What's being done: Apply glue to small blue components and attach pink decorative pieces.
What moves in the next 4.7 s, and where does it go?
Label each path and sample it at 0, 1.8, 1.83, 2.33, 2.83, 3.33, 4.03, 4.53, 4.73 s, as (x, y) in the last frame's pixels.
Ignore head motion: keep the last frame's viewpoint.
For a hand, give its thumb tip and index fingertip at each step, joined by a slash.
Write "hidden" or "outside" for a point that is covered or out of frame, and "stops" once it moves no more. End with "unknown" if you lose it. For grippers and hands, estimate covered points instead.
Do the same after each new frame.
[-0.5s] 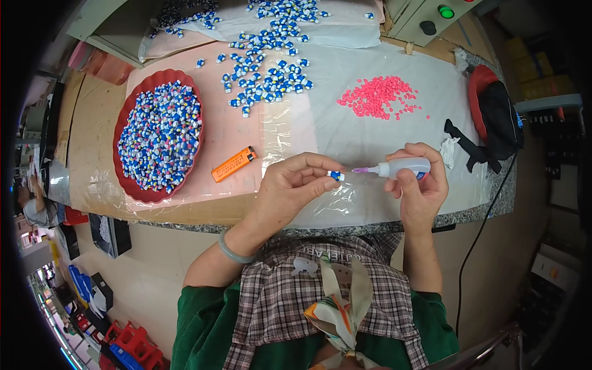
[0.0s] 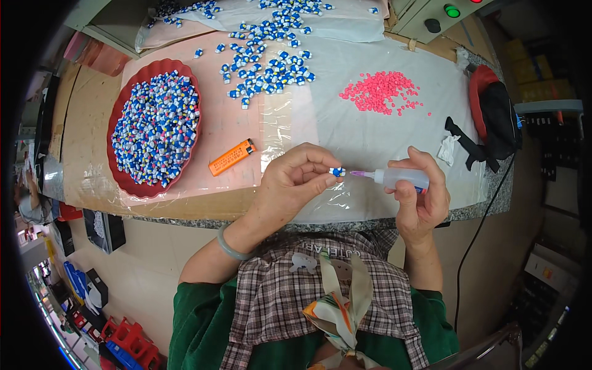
small glue bottle with purple nozzle: (401, 179) (404, 126) (405, 127) (403, 130) (410, 131) (406, 132) (372, 168) (368, 166) (368, 167)
right hand: (402, 179)/(413, 146) (396, 127)/(398, 121) (398, 128)/(399, 122) (399, 132)/(399, 120) (402, 131)/(402, 121) (400, 133)/(405, 124) (346, 176)/(357, 168) (342, 175)/(351, 165) (341, 175)/(351, 162)

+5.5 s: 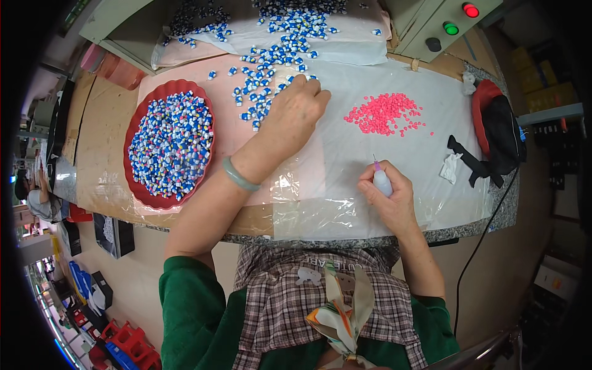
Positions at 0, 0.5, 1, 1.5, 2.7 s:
small glue bottle with purple nozzle: (382, 182) (394, 175) (403, 185) (398, 194) (422, 152)
small blue and white component: hidden (330, 167) (343, 187) stops
left hand: (314, 104)/(324, 95) (328, 168)/(334, 156) (336, 189)/(340, 179) (337, 192)/(340, 182) (334, 192)/(341, 177)
right hand: (359, 184)/(365, 179) (388, 175)/(391, 162) (406, 182)/(413, 151) (397, 196)/(411, 161) (409, 152)/(418, 141)

